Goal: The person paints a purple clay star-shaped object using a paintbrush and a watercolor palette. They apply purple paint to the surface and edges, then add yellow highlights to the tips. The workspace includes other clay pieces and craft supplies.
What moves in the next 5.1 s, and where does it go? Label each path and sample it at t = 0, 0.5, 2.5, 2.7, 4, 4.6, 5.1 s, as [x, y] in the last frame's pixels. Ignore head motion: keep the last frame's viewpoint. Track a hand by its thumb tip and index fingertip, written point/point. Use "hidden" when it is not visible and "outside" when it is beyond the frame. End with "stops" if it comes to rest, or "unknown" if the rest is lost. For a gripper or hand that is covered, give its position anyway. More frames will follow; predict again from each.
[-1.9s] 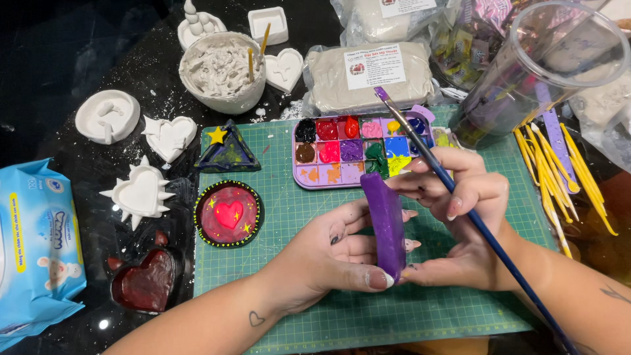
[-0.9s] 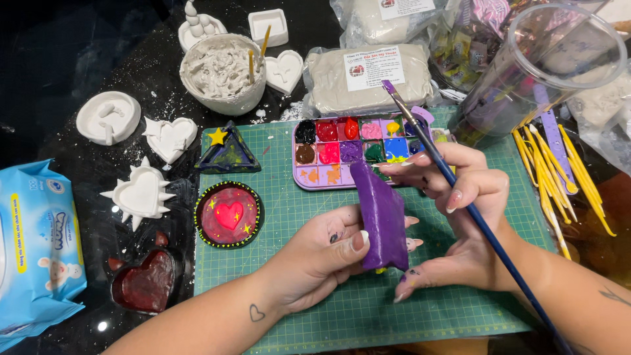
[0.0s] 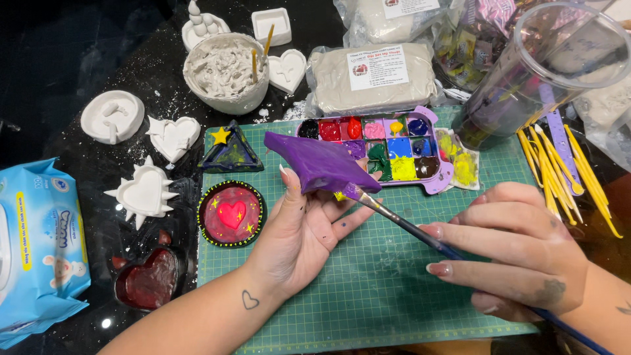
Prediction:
purple clay star-shaped dish: [322, 166] [324, 166] [328, 170] [329, 169] [335, 174] [344, 181] [352, 190]
blue-handled paintbrush: [473, 270] [487, 268] [500, 274] [478, 268] [467, 276] [534, 185] [524, 223]
left hand: [288, 169]/[341, 158] [286, 167]/[342, 154] [292, 172]/[346, 158] [296, 172]/[351, 162] [307, 176]/[357, 168] [342, 209]/[349, 166] [352, 217]/[361, 174]
right hand: [480, 303]/[433, 266] [491, 284]/[450, 260] [529, 311]/[475, 285] [470, 299]/[434, 263] [477, 278]/[442, 269] [593, 192]/[572, 186] [541, 223]/[494, 229]

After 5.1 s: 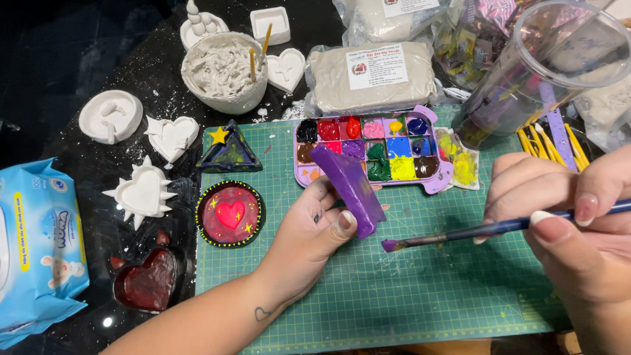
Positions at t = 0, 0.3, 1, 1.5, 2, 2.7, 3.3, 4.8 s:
purple clay star-shaped dish: [350, 189] [351, 190] [353, 191] [365, 202] [381, 217] [385, 223] [352, 218] [346, 201]
blue-handled paintbrush: [523, 223] [524, 209] [531, 208] [529, 193] [534, 195] [544, 199] [456, 246] [489, 158]
left hand: [350, 216]/[359, 173] [347, 216]/[361, 176] [351, 219]/[361, 177] [345, 235]/[379, 189] [375, 247]/[393, 199] [378, 252]/[402, 224] [317, 245]/[382, 188] [347, 251]/[353, 201]
right hand: [540, 222]/[492, 229] [540, 218]/[495, 215] [547, 211]/[511, 219] [565, 184]/[578, 180] [581, 179]/[601, 177] [592, 184]/[591, 192] [449, 317]/[449, 275] [471, 160]/[481, 155]

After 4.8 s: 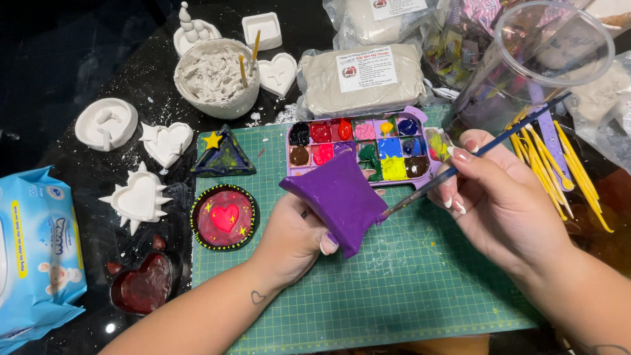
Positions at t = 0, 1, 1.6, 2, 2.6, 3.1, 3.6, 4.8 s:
purple clay star-shaped dish: [336, 200] [345, 209] [334, 195] [335, 198] [297, 167] [324, 183] [332, 193] [352, 210]
blue-handled paintbrush: [473, 156] [513, 157] [477, 273] [484, 279] [545, 119] outside [575, 22] [567, 142]
left hand: [336, 249]/[343, 200] [355, 265]/[347, 158] [355, 248]/[320, 146] [358, 251]/[314, 149] [320, 192]/[282, 138] [349, 219]/[300, 145] [355, 233]/[311, 152] [365, 263]/[346, 161]
right hand: [456, 157]/[466, 153] [470, 157]/[500, 156] [456, 265]/[483, 276] [474, 274]/[509, 290] [607, 113]/[570, 117] outside outside/[596, 8] [511, 138]/[552, 136]

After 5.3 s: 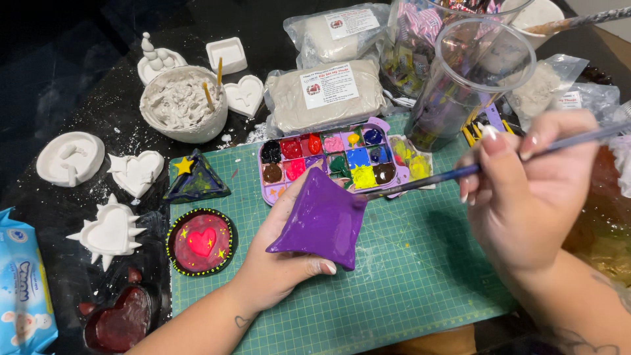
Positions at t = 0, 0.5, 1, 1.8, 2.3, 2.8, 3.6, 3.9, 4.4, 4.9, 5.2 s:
purple clay star-shaped dish: [319, 221] [308, 208] [309, 210] [308, 211] [303, 209] [300, 210] [307, 218] [307, 220] [309, 225] [308, 230] [304, 232]
blue-handled paintbrush: [498, 163] [450, 268] [459, 282] [469, 240] [446, 287] [468, 271] [474, 260] [475, 268] [465, 250] [488, 267] [484, 251]
left hand: [334, 267]/[312, 174] [329, 253]/[294, 166] [329, 255]/[292, 165] [328, 259]/[294, 164] [325, 256]/[284, 165] [321, 255]/[287, 162] [321, 269]/[295, 167] [321, 270]/[297, 169] [321, 278]/[302, 173] [289, 278]/[327, 186] [282, 281]/[324, 179]
right hand: [494, 133]/[532, 144] [434, 260]/[451, 269] [478, 280]/[455, 283] [470, 228]/[498, 257] [451, 288]/[427, 270] [511, 263]/[467, 273] [520, 253]/[468, 264] [515, 258]/[464, 265] [479, 258]/[440, 244] [518, 261]/[467, 262] [510, 246]/[461, 250]

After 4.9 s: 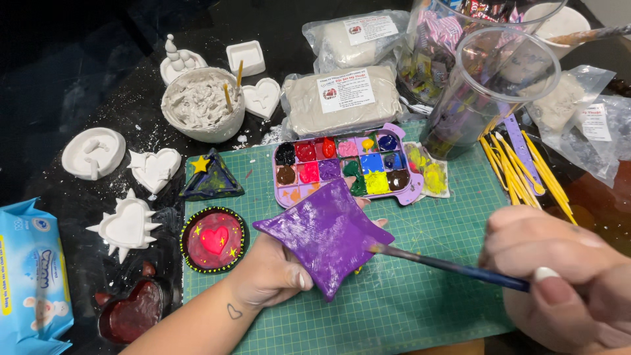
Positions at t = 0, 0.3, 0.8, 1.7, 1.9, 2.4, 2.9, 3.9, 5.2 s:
purple clay star-shaped dish: [325, 235] [322, 236] [318, 236] [320, 204] [318, 203] [333, 217] [350, 241] [337, 238] [343, 249]
blue-handled paintbrush: [513, 282] [507, 266] [553, 260] [571, 102] [573, 95] outside outside [547, 80] [547, 80]
left hand: [307, 281]/[345, 191] [302, 283]/[342, 184] [294, 279]/[340, 186] [297, 234]/[339, 192] [305, 224]/[337, 190] [325, 252]/[345, 200] [337, 279]/[365, 216] [316, 285]/[357, 207] [322, 292]/[369, 215]
right hand: [543, 278]/[488, 276] [535, 262]/[482, 263] outside/[573, 266] outside/[627, 118] [621, 114]/[626, 112] outside outside/[606, 42] [435, 347]/[509, 247] [410, 332]/[392, 166]

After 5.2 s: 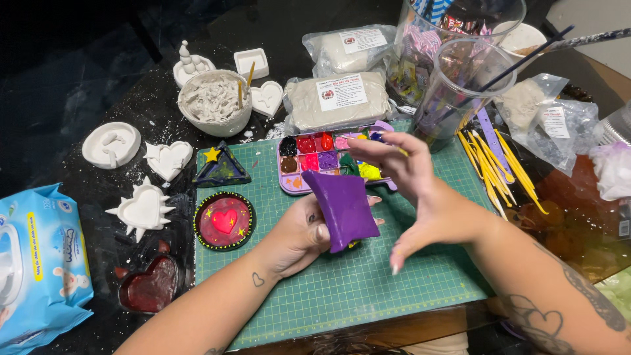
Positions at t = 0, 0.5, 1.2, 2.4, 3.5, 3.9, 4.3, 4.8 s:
purple clay star-shaped dish: [342, 209] [320, 180] [348, 223] [357, 218] [343, 198] [343, 197] [346, 202] [338, 196]
left hand: [327, 234]/[363, 187] [291, 182]/[339, 167] [319, 235]/[371, 213] [366, 241]/[365, 200] [359, 224]/[312, 155] [356, 222]/[305, 152] [360, 231]/[306, 147] [344, 216]/[323, 155]
right hand: [397, 267]/[382, 135] [441, 199]/[400, 113] [385, 286]/[384, 167] [358, 255]/[367, 168] [393, 236]/[370, 137] [369, 214]/[353, 151] [372, 239]/[358, 150] [382, 231]/[364, 149]

